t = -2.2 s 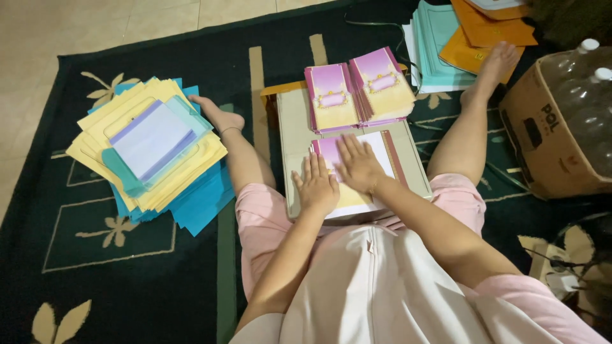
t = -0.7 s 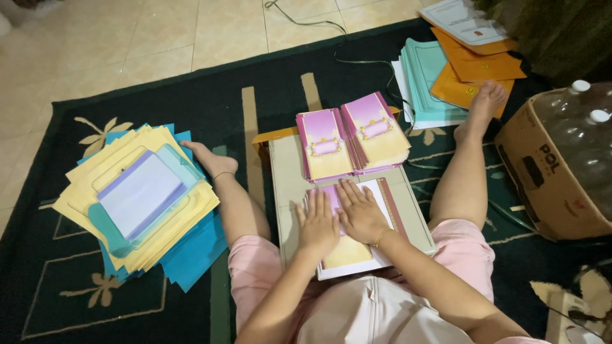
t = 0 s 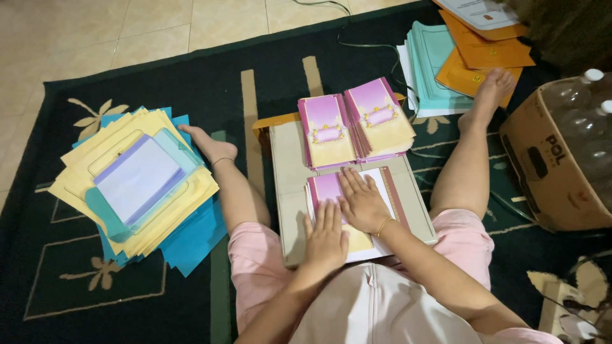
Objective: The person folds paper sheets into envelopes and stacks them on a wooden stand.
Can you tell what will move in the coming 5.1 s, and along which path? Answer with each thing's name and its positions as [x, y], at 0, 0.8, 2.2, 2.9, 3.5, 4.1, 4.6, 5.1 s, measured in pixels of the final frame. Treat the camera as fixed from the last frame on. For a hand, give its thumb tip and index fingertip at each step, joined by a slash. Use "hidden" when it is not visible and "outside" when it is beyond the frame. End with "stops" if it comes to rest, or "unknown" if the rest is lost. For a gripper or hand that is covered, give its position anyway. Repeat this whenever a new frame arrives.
pink and yellow paper envelope sheet: [340, 214] [345, 211] [327, 135] stops
pink and yellow paper envelope sheet: [379, 191] [379, 191] [350, 222] [352, 216] stops
left hand: [345, 231]/[337, 204] [331, 196]/[312, 171] [325, 206]/[311, 189] [334, 231]/[316, 207] [333, 231]/[315, 207] [333, 230]/[316, 207] [334, 229]/[317, 206] [348, 225]/[334, 200]
right hand: [338, 198]/[341, 175] [352, 188]/[357, 174] [352, 191]/[350, 184] [337, 205]/[341, 180] [337, 196]/[339, 174] [333, 199]/[336, 177] [350, 223]/[351, 197] [369, 195]/[377, 174]

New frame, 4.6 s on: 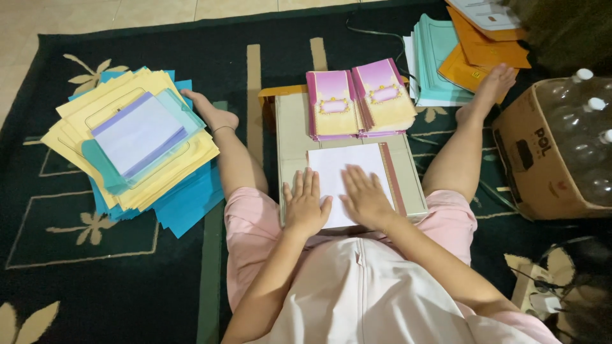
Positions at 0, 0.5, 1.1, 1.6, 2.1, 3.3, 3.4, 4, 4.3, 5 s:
left hand: [330, 197]/[314, 176] [343, 195]/[331, 171] [351, 182]/[345, 158] [346, 172]/[335, 148] [341, 172]/[329, 149] [346, 186]/[337, 162] [331, 179]/[317, 157] stops
right hand: [344, 193]/[347, 171] [365, 169]/[373, 152] [366, 170]/[373, 152] [366, 169]/[373, 151] [365, 170]/[372, 152] [366, 168]/[373, 150] [367, 167]/[374, 150] [342, 164]/[345, 145] [349, 204]/[345, 179] [345, 184]/[344, 162]

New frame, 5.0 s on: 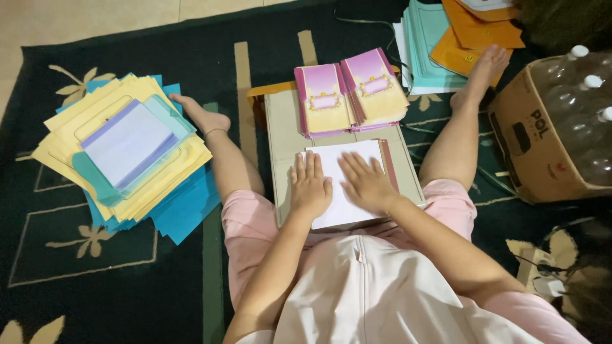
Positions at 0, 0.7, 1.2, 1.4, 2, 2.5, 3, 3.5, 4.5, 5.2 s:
pink and yellow paper envelope sheet: [347, 184] [346, 182] [348, 183] [347, 181] [341, 181] [342, 178] [323, 185] stops
left hand: [328, 178]/[316, 157] [326, 176]/[314, 155] [336, 177]/[324, 156] [352, 180]/[346, 158] [323, 182]/[301, 164] [323, 194]/[298, 174] [311, 187]/[305, 169] [323, 192]/[312, 171] stops
right hand: [342, 181]/[340, 158] [350, 165]/[357, 143] [364, 180]/[370, 160] [363, 180]/[369, 160] [360, 181]/[372, 158] [374, 162]/[379, 140] [322, 197]/[318, 173] [328, 177]/[325, 154] stops

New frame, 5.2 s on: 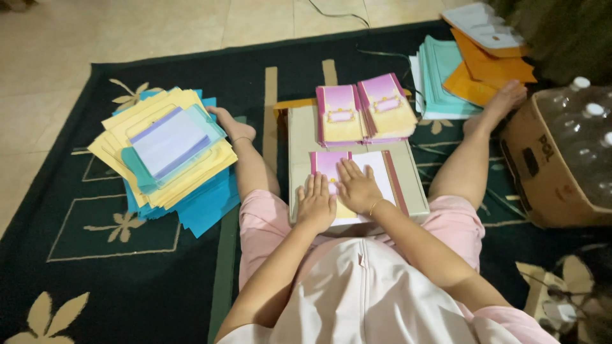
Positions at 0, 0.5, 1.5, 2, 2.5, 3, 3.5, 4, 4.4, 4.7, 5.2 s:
pink and yellow paper envelope sheet: [333, 185] [335, 187] [330, 185] [336, 188] [336, 184] [331, 183] [334, 154] [341, 116] stops
pink and yellow paper envelope sheet: [375, 172] [375, 172] [375, 172] [375, 172] [375, 172] [375, 172] [375, 172] [375, 172] [355, 185] stops
left hand: [333, 195]/[324, 178] [336, 186]/[328, 167] [329, 210]/[326, 189] [337, 195]/[331, 176] [335, 182]/[318, 164] [321, 193]/[309, 179] [323, 185]/[309, 173] [340, 203]/[328, 183] [341, 196]/[326, 180] stops
right hand: [339, 182]/[340, 165] [341, 184]/[340, 167] [338, 185]/[338, 167] [340, 186]/[340, 168] [341, 186]/[341, 167] [336, 186]/[347, 161] [352, 167]/[360, 145] [350, 126]/[355, 122] [352, 193]/[352, 173] [344, 191]/[346, 172] [357, 209]/[355, 186]

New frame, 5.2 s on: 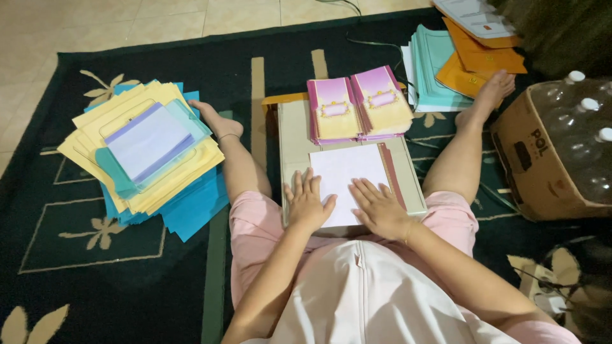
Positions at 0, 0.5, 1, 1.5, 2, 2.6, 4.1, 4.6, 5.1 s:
left hand: [335, 195]/[319, 178] [334, 196]/[319, 174] [334, 196]/[319, 174] [335, 196]/[321, 174] [336, 195]/[321, 173] [334, 194]/[321, 173] [353, 195]/[350, 170] [358, 207]/[357, 181] [362, 204]/[360, 178]
right hand: [353, 208]/[351, 184] [343, 189]/[343, 168] [335, 165]/[337, 147] [345, 190]/[344, 169] [370, 197]/[376, 177] [360, 166]/[365, 148] [370, 181]/[364, 161] stops

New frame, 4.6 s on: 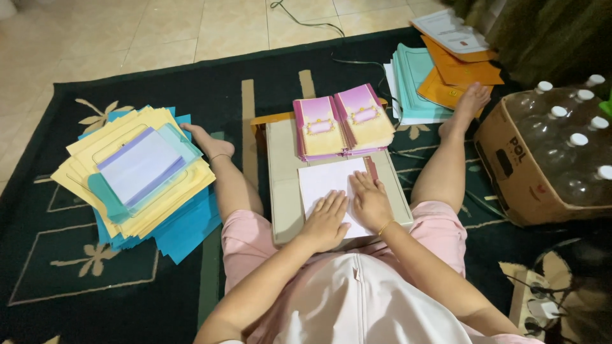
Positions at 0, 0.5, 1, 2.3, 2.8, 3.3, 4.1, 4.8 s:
pink and yellow paper envelope sheet: [339, 200] [341, 199] [340, 199] [339, 199] [341, 200] [339, 200] [340, 184] [323, 198]
left hand: [347, 223]/[345, 197] [352, 219]/[348, 194] [349, 205]/[343, 181] [329, 206]/[316, 186] [326, 207]/[315, 186] [325, 207]/[307, 186] [313, 199]/[297, 183] [318, 202]/[313, 181]
right hand: [357, 195]/[351, 176] [358, 195]/[352, 176] [359, 196]/[352, 177] [342, 200]/[346, 179] [336, 216]/[334, 195] [329, 201]/[330, 180] [391, 170]/[387, 170] [331, 208]/[334, 188]

